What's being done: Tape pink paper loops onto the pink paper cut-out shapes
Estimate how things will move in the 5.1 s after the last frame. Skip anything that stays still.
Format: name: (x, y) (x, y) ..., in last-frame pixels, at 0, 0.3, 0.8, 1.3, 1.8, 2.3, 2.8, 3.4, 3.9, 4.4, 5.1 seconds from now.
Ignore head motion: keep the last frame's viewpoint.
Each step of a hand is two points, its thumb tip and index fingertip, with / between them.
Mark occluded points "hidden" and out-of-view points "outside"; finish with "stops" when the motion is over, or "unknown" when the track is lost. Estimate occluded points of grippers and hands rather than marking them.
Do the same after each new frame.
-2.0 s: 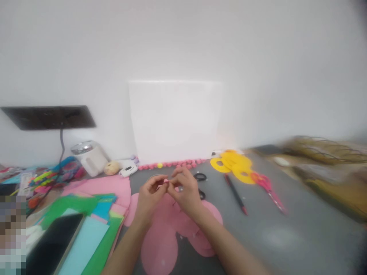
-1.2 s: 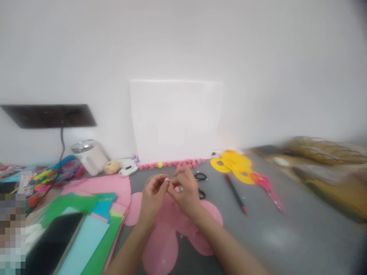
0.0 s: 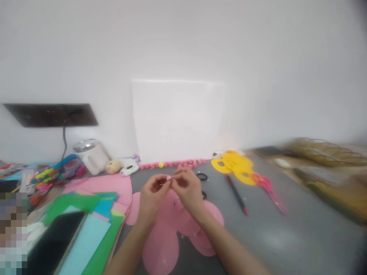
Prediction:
small rolled pink paper rose: (169, 179) (169, 182) (170, 180) (167, 181) (169, 180) (168, 181) (172, 183) (171, 182) (162, 178) (154, 184) (151, 178)
thin tape roll: hidden hidden hidden hidden hidden hidden hidden (159, 183) (159, 183) (160, 184) (157, 176)
black-handled scissors: (202, 184) (202, 184) (202, 184) (202, 184) (202, 184) (202, 184) (202, 184) (202, 184) (202, 184) (192, 184) (193, 183)
left hand: (171, 181)/(168, 177) (170, 184)/(172, 178) (170, 182)/(169, 177) (169, 182)/(168, 176) (172, 182)/(170, 177) (169, 183)/(168, 178) (170, 183)/(169, 177) (172, 184)/(172, 180) (163, 179)/(163, 176) (159, 183)/(163, 183) (151, 174)/(149, 172)
right hand: (174, 179)/(172, 184) (176, 181)/(172, 184) (175, 180)/(171, 183) (173, 182)/(171, 187) (174, 181)/(173, 186) (171, 184)/(169, 188) (172, 181)/(176, 189) (173, 185)/(172, 190) (174, 180)/(168, 179) (197, 188)/(186, 178) (198, 184)/(192, 183)

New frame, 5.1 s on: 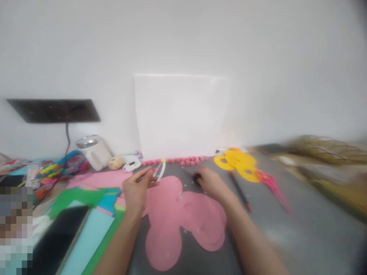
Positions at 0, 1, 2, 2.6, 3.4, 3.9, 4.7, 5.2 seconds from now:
small rolled pink paper rose: (154, 173) (154, 171) (154, 171) (153, 171) (152, 170) (155, 169) (157, 166) (159, 167)
thin tape roll: (160, 171) (161, 170) (161, 170) (160, 170) (162, 179) stops
black-handled scissors: (195, 179) (178, 177) (176, 179) (175, 178) (178, 181) (179, 187) (182, 191) (184, 194)
right hand: (200, 180)/(194, 179) (178, 185)/(173, 166) (183, 181)/(169, 172) (186, 182)/(170, 175) (185, 184)/(172, 179) (184, 189)/(167, 183) (180, 200)/(170, 191) (180, 209)/(172, 194)

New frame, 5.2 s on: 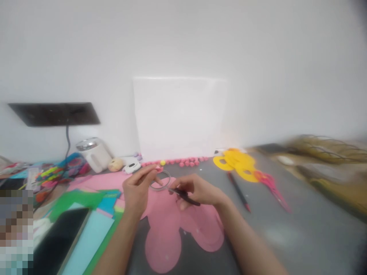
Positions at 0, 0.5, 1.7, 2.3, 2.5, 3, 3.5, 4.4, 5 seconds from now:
small rolled pink paper rose: (158, 169) (161, 170) (161, 172) (167, 175) (168, 175) (169, 175) (170, 177) (173, 177) (169, 176)
black-handled scissors: (182, 195) (182, 195) (197, 184) (205, 177) stops
left hand: (156, 171)/(156, 165) (158, 173)/(160, 169) (161, 171)/(160, 168) (166, 174)/(165, 171) (166, 174)/(166, 171) (168, 177)/(168, 173) (169, 179)/(169, 174) (170, 179)/(171, 175) (168, 177)/(167, 173)
right hand: (179, 210)/(171, 195) (180, 205)/(171, 194) (204, 192)/(193, 180) (172, 179)/(171, 177) (172, 179)/(172, 180) (177, 175)/(176, 179) (176, 177)/(175, 182) (176, 176)/(179, 178) (174, 178)/(175, 178)

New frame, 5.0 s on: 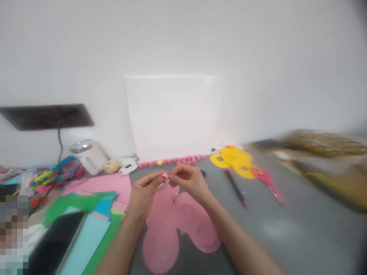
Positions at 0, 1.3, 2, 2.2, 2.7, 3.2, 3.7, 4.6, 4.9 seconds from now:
right hand: (169, 178)/(171, 178) (174, 173)/(176, 183) (172, 176)/(168, 180) (172, 176)/(168, 180) (171, 178)/(169, 181) (171, 177)/(170, 178) (170, 178)/(167, 180) (168, 182)/(164, 176) (169, 180)/(167, 174)

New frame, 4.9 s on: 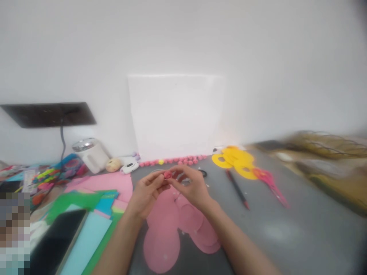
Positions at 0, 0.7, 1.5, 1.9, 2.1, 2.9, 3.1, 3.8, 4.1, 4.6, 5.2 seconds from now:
small rolled pink paper rose: (167, 176) (167, 178) (201, 161) stops
pink paper spiral: (189, 215) (189, 215) (189, 215) (189, 215) (189, 215) (189, 214) (187, 214) (174, 180) (172, 185) (155, 178) (168, 187)
large lobed pink paper cut-out: (162, 228) (162, 228) (162, 228) (162, 228) (162, 228) (162, 228) (161, 243) (158, 237) stops
left hand: (165, 175)/(168, 172) (166, 177)/(167, 174) (161, 180)/(163, 174) (159, 185)/(165, 178) (179, 199)/(179, 193) (188, 213)/(192, 210) (189, 214)/(191, 214) (165, 174)/(165, 173) (165, 173)/(166, 178) (150, 166)/(152, 169) (167, 175)/(167, 174)
right hand: (170, 179)/(168, 174) (170, 180)/(166, 180) (202, 163)/(201, 159) (201, 163)/(201, 158) (199, 161)/(199, 159) (183, 173)/(181, 172) (183, 173)/(181, 171) (180, 172)/(178, 168) (179, 171)/(175, 173) (173, 189)/(169, 186) (173, 176)/(172, 178)

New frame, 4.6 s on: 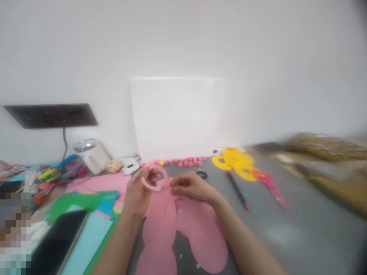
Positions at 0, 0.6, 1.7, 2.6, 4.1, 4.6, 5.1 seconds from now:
pink paper spiral: (156, 179) (169, 188) (168, 193) stops
left hand: (151, 167)/(153, 170) (168, 176)/(167, 175) (165, 175)/(166, 176) (169, 178)/(168, 181) stops
right hand: (174, 190)/(169, 187) (174, 177)/(173, 179) (176, 175)/(172, 175) (171, 181)/(167, 179) (174, 176)/(173, 172) stops

